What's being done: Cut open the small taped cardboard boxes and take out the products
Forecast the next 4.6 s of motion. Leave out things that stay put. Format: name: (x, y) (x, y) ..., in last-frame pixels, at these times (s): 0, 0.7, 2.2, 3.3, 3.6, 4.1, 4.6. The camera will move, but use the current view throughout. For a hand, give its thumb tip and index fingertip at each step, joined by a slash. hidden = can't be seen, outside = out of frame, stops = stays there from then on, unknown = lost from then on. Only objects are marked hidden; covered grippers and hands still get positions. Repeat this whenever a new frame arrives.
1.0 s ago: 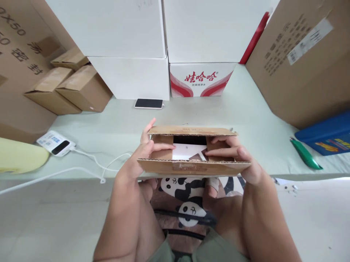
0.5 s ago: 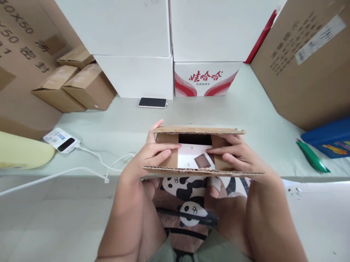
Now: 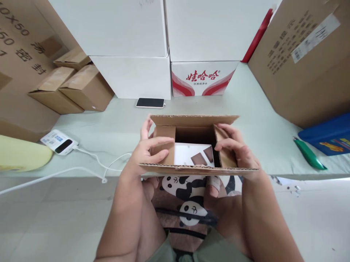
cardboard box with green print: (195, 146) (196, 146) (195, 144) (196, 143) (199, 143) (196, 144) (196, 138)
left hand: (168, 149)/(167, 143) (148, 146)/(178, 156) (143, 145)/(163, 150) (142, 145)/(149, 145) (139, 146)/(147, 143) (138, 160)/(150, 150) (141, 169)/(148, 146)
right hand: (244, 148)/(213, 151) (242, 147)/(217, 151) (241, 146)/(221, 149) (248, 144)/(236, 145) (271, 160)/(246, 144) (266, 164)/(248, 147) (251, 137)/(259, 128)

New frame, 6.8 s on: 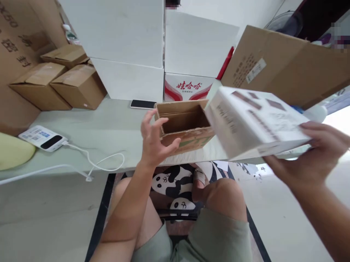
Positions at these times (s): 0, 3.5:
cardboard box with green print: (185, 127) (191, 134)
left hand: (179, 138)/(167, 123) (148, 120)/(148, 126)

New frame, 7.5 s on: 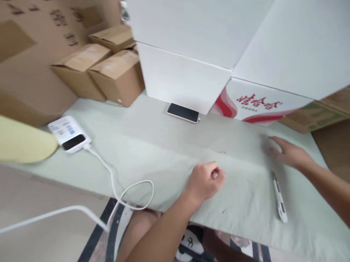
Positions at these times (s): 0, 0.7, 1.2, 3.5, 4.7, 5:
small taped cardboard box: (118, 77) (118, 77) (124, 80) (209, 181) (220, 187) (222, 190)
white utility knife: (279, 198) hidden hidden (284, 182) outside (345, 207)
left hand: (223, 173)/(216, 180) (180, 164)/(174, 175) (166, 160)/(159, 174) (198, 167)/(197, 155) (206, 179)/(203, 163) (208, 180)/(204, 164)
right hand: (266, 148)/(265, 144) (131, 107)/(125, 91) (116, 88)/(121, 80) (263, 184)/(263, 175) (329, 204)/outside (315, 200)/outside

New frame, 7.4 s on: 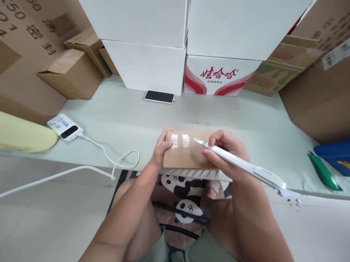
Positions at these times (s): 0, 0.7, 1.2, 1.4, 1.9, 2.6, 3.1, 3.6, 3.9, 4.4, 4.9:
white utility knife: (241, 164) (230, 151) (232, 152) (231, 152) (233, 153) (232, 151) (224, 142) (227, 139) (231, 143) (231, 144) (232, 146)
right hand: (200, 151)/(209, 151) (209, 144)/(212, 151) (211, 148)/(215, 145) (211, 148)/(215, 148) (212, 151)/(215, 146) (214, 147)/(219, 142) (212, 144)/(224, 141) (216, 142)/(228, 137) (218, 136)/(227, 136) (217, 139)/(227, 136) (218, 146)/(228, 138)

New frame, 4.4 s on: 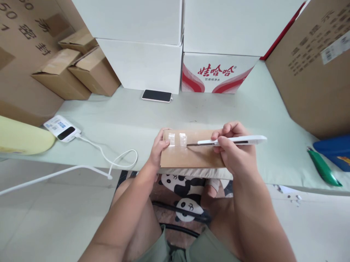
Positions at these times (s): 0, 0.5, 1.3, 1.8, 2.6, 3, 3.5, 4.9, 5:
white utility knife: (229, 142) (229, 144) (242, 145) (238, 145) (240, 145) (241, 145) (286, 142) (245, 140) (243, 140)
right hand: (214, 137)/(225, 134) (216, 144)/(226, 136) (231, 142)/(242, 141) (225, 141)/(235, 141) (228, 140)/(237, 141) (228, 139)/(239, 140) (323, 136)/(285, 132) (238, 138)/(239, 136) (239, 138)/(237, 137)

